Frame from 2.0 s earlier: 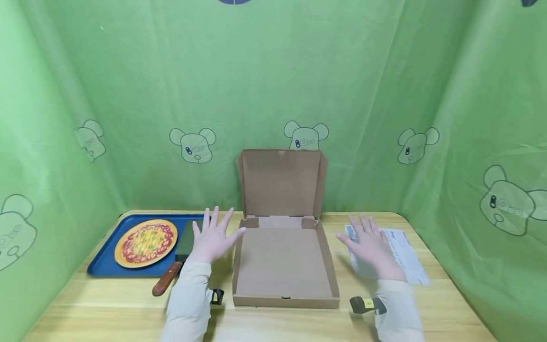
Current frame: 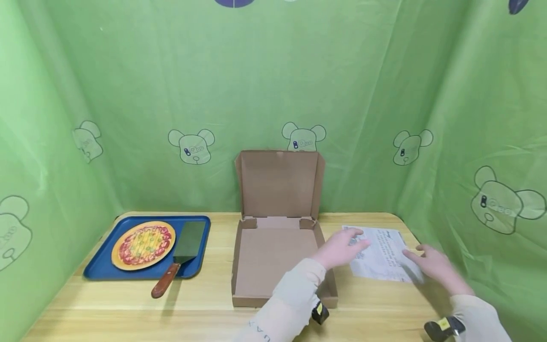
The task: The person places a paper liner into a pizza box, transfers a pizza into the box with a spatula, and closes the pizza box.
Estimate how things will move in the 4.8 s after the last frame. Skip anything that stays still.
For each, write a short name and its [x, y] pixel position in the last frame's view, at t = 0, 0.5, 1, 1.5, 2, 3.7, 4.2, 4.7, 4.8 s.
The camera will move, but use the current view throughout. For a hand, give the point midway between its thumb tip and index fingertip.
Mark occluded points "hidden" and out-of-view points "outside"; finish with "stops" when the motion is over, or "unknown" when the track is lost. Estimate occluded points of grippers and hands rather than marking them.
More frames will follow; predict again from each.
white printed paper liner: [380, 254] [382, 254] [382, 252] [381, 251] [381, 251] [385, 240] [385, 240] stops
left hand: [378, 233] [378, 237] [366, 238] [368, 241] [373, 243] [363, 241] [365, 243] [359, 238] [357, 238]
right hand: [423, 246] [421, 260] [415, 256] stops

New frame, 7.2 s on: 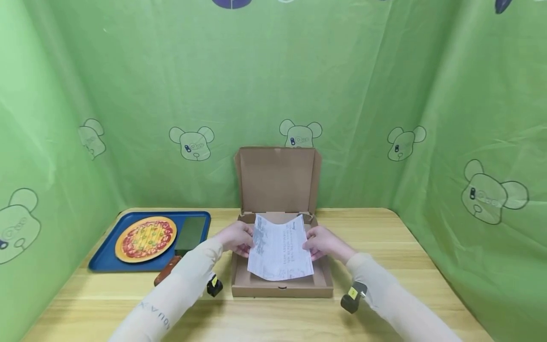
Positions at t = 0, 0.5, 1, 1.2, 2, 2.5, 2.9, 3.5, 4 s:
left hand: [269, 243] [266, 244] [265, 238] [264, 238] [282, 223] [283, 228] [277, 221] [279, 256] [279, 262]
right hand: [315, 245] [315, 244] [317, 239] [316, 237] [312, 260] [310, 265] [312, 241] [309, 226] [309, 235]

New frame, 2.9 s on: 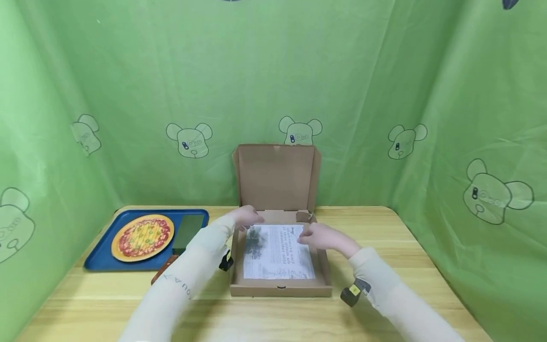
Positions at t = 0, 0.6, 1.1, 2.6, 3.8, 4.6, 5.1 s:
left hand: [276, 220] [278, 255] [278, 262] [253, 225] [164, 216] [133, 225] [128, 235]
right hand: [311, 240] [309, 225] [308, 234] [308, 230] [245, 243] [206, 256] [184, 271]

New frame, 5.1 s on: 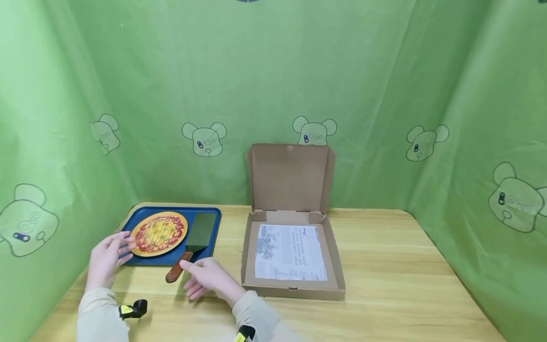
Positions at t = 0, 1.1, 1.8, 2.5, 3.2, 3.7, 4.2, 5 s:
metal spatula with wooden handle: [195, 244] [196, 244] [195, 235] [194, 227] [190, 214] [196, 216] [206, 219] [211, 217]
left hand: [144, 231] [156, 231] [184, 230] [206, 231] [205, 226] [219, 225] [230, 228] [193, 231]
right hand: [197, 268] [189, 268] [192, 263] [195, 265] [217, 258] [244, 242] [251, 239] [254, 237]

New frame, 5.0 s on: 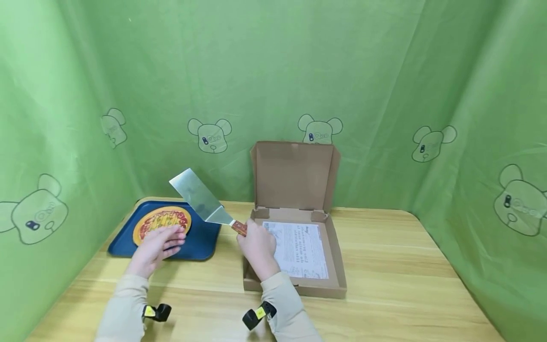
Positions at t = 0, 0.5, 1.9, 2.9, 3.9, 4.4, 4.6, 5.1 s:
metal spatula with wooden handle: [215, 213] [215, 214] [225, 210] [226, 226] [201, 234] stops
round pizza: [162, 225] [162, 225] [162, 225] [162, 225] [147, 225] stops
left hand: [197, 226] [141, 233] [136, 250] [138, 249] [139, 251] [137, 252] [132, 252] [131, 252]
right hand: [257, 234] [259, 233] [269, 218] [263, 211] [236, 216] [233, 213] [233, 218] [235, 221]

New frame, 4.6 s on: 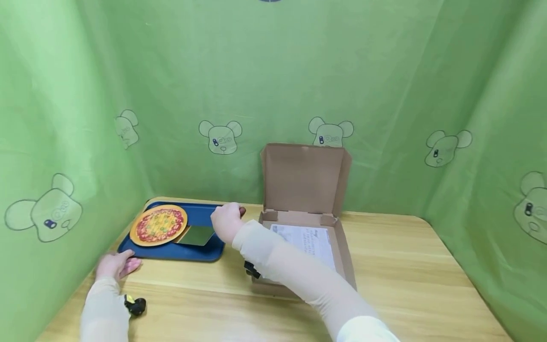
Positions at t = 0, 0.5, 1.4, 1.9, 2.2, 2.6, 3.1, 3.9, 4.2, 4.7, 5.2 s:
metal spatula with wooden handle: [208, 236] [209, 237] [185, 241] [180, 237] [180, 235] [181, 233] [184, 231] [197, 220] [202, 216] [212, 210] [220, 215]
round pizza: [159, 225] [159, 224] [160, 224] [162, 221] [162, 220] [162, 220] [162, 221] [171, 212] [172, 208] [177, 206] [184, 213]
right hand: [242, 220] [244, 223] [221, 235] [214, 232] [213, 232] [210, 230] [214, 229] [227, 219] [233, 215] [244, 209] [253, 212]

